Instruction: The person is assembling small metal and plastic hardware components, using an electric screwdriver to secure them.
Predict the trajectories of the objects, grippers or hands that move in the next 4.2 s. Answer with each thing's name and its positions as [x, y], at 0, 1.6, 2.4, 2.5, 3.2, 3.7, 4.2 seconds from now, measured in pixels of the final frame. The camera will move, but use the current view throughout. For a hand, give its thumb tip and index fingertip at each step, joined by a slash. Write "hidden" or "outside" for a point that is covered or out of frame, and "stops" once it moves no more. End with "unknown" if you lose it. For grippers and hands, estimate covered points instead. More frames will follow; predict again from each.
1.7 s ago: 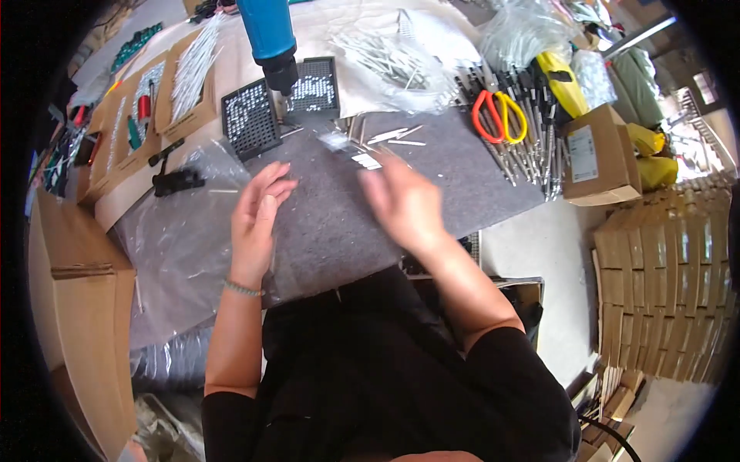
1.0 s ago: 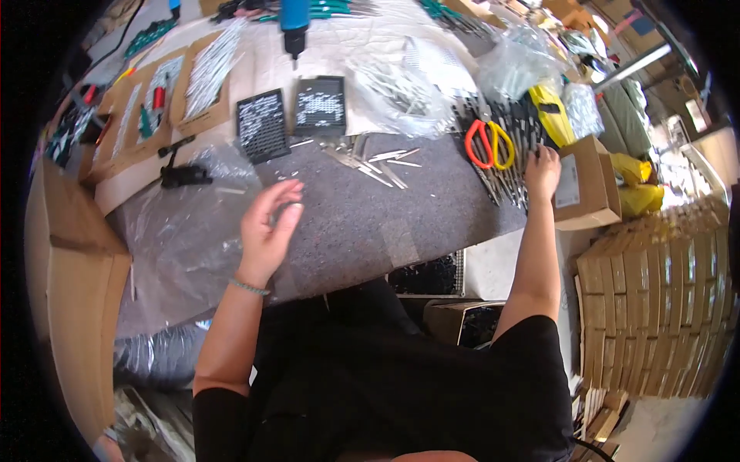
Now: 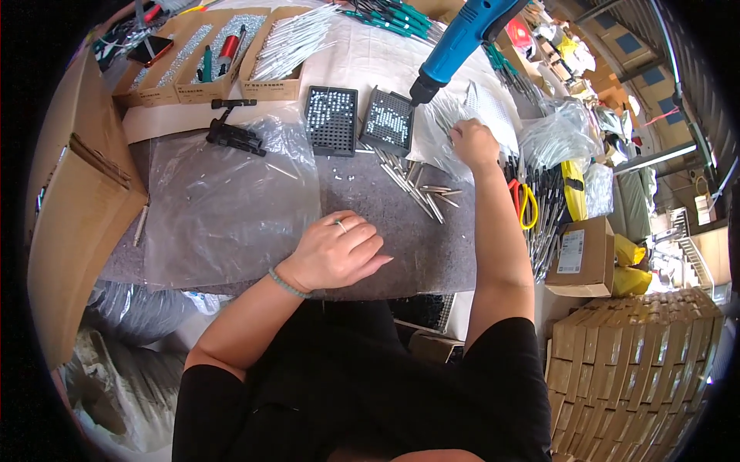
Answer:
pair of thin white rods: hidden [372, 166] [348, 151] [349, 152] [445, 132] [449, 132] [421, 129]
left hand: [383, 259]/[375, 245] [371, 173]/[378, 177] [342, 149]/[355, 150] [343, 150]/[356, 150] [323, 146]/[328, 130] [368, 166]/[364, 165] [173, 196]/[168, 198]
right hand: [456, 133]/[457, 131] [390, 188]/[381, 194] [370, 168]/[370, 163] [370, 169]/[370, 164] [446, 143]/[446, 141] [451, 140]/[452, 139] [429, 145]/[432, 142]

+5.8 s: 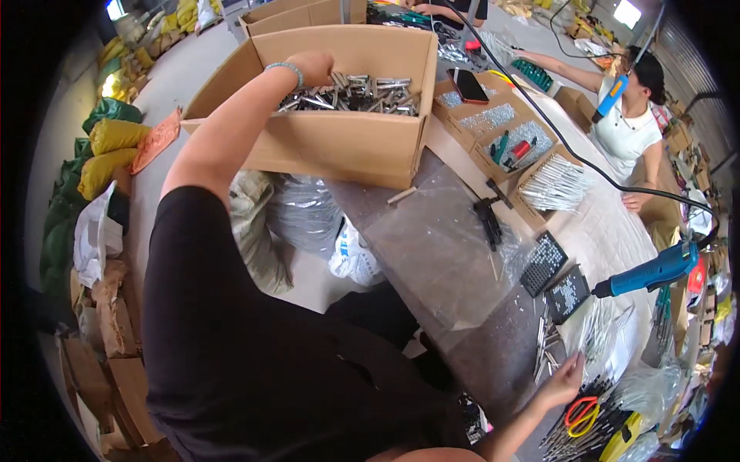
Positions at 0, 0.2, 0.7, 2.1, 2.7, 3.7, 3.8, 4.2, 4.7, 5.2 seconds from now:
pair of thin white rods: [582, 343] [537, 379] [522, 371] [519, 366] [523, 326] [501, 329] [499, 319] [494, 315] hidden hidden
silver and black metal tube handles: hidden hidden hidden [511, 263] [496, 292] [491, 308] [490, 299] [488, 296] [489, 306] [492, 309]
silver metal tube handles: hidden hidden hidden [524, 260] [489, 227] stops
silver metal tube handles: hidden hidden hidden [526, 268] [476, 242] stops
left hand: [336, 83]/[329, 74] [326, 115]/[316, 93] [307, 133]/[316, 116] [485, 269]/[498, 260] [480, 302]/[477, 304] [480, 287]/[488, 292] [486, 283]/[493, 292] [487, 278]/[492, 288] [488, 304]/[496, 302] [491, 304]/[495, 304]
right hand: [573, 356]/[580, 355] [534, 395]/[541, 393] [516, 385]/[523, 385] [514, 386]/[521, 382] [517, 352]/[523, 350] [501, 345]/[505, 342] [500, 335]/[506, 331] [491, 331]/[501, 330] [489, 333]/[500, 324] [489, 346]/[498, 340]

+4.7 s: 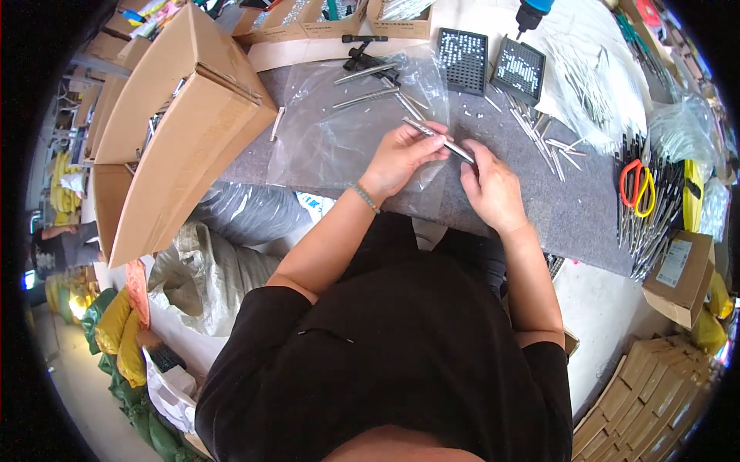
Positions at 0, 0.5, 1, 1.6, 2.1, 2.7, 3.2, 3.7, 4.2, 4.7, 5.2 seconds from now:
pair of thin white rods: hidden hidden hidden hidden hidden [434, 138] [421, 140] [417, 142] [416, 141] [411, 140] [417, 143]
silver and black metal tube handles: [439, 140] [445, 141] [437, 139] [443, 140] [462, 145] [441, 140] [438, 145] stops
left hand: [436, 139]/[444, 131] [438, 137]/[445, 133] [435, 134]/[439, 130] [394, 104]/[415, 97] [429, 122]/[449, 122] [423, 130]/[433, 125] [427, 137]/[437, 135] [428, 146]/[440, 138] [423, 142]/[433, 133] unknown
right hand: [465, 166]/[468, 147] [476, 178]/[481, 166] [469, 169]/[478, 156] [457, 162]/[464, 156] [483, 170]/[484, 166] [479, 177]/[486, 157] [474, 173]/[482, 160] [472, 180]/[476, 169] [472, 174]/[482, 157] [472, 178]/[470, 166] [470, 174]/[471, 162]

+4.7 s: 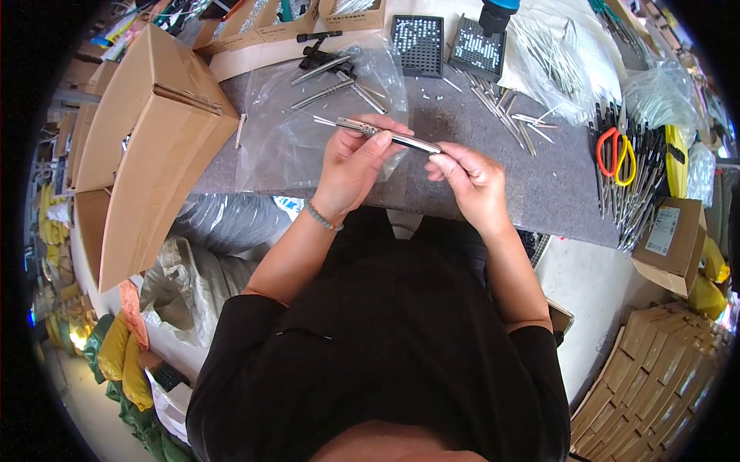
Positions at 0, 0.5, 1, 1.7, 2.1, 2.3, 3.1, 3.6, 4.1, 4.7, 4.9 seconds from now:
blue electric screwdriver: [498, 12] [498, 12] [498, 12] [498, 12] [498, 12] [498, 12] [498, 12] [498, 12] [498, 12] outside outside
pair of thin white rods: [368, 131] [374, 133] [382, 130] [391, 128] [390, 127] [391, 127] [395, 126] [394, 121] stops
silver and black metal tube handles: [390, 135] [394, 135] [407, 135] [407, 131] [410, 130] stops
short thin metal rod: hidden hidden hidden hidden [473, 111] [466, 133] [461, 131] [459, 126] [448, 124] stops
right hand: [434, 161]/[432, 150] [433, 158]/[434, 145] [445, 149]/[447, 135] [464, 122]/[464, 108] [475, 117]/[470, 102] [488, 126]/[479, 118] [481, 140]/[480, 137] [474, 130]/[470, 124] [458, 132]/[459, 123] outside outside

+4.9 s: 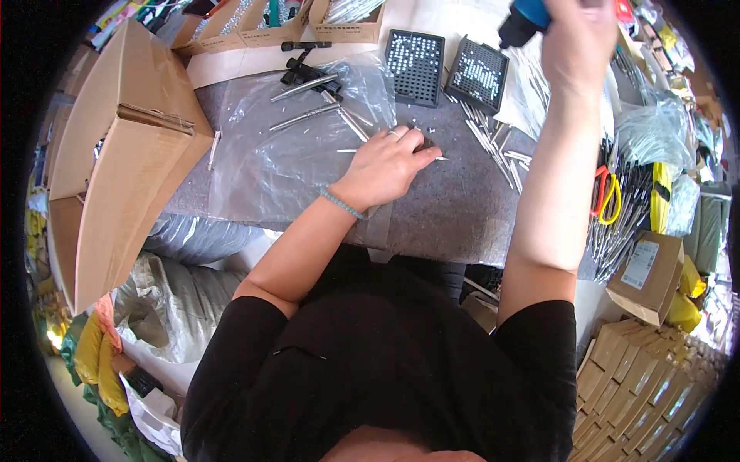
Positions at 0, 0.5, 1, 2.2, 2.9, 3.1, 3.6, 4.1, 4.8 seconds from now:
blue electric screwdriver: [534, 14] [547, 12] [549, 40] [558, 39] [542, 61] [539, 63] [539, 67] [524, 96] [510, 98]
left hand: [415, 165]/[433, 154] [412, 171]/[432, 158] [410, 172]/[434, 158] [412, 168]/[433, 156] [440, 146]/[433, 118] [445, 144]/[435, 129] [439, 141]/[432, 130] [422, 162]/[422, 147] [421, 161]/[421, 151]
right hand: outside outside [531, 26]/[527, 33] [537, 26]/[532, 27] [539, 36]/[522, 44] [534, 37]/[520, 45] [531, 45]/[517, 54] [499, 86]/[500, 78] [478, 95]/[487, 80]

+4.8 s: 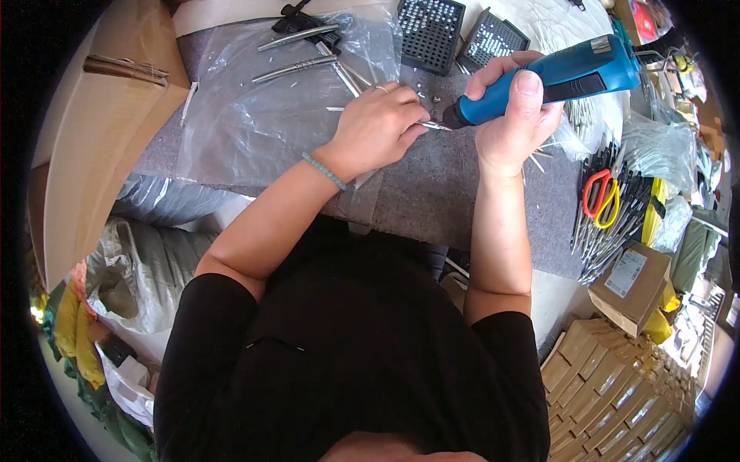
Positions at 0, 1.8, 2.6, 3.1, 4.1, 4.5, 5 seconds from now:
blue electric screwdriver: [546, 82] outside [558, 91] [551, 90] [559, 87] [558, 85] [563, 89]
right hand: [511, 70]/[520, 57] outside [559, 87]/[527, 63] [538, 90]/[518, 64] [603, 112]/[531, 46] [593, 105]/[525, 37] [593, 108]/[540, 44]

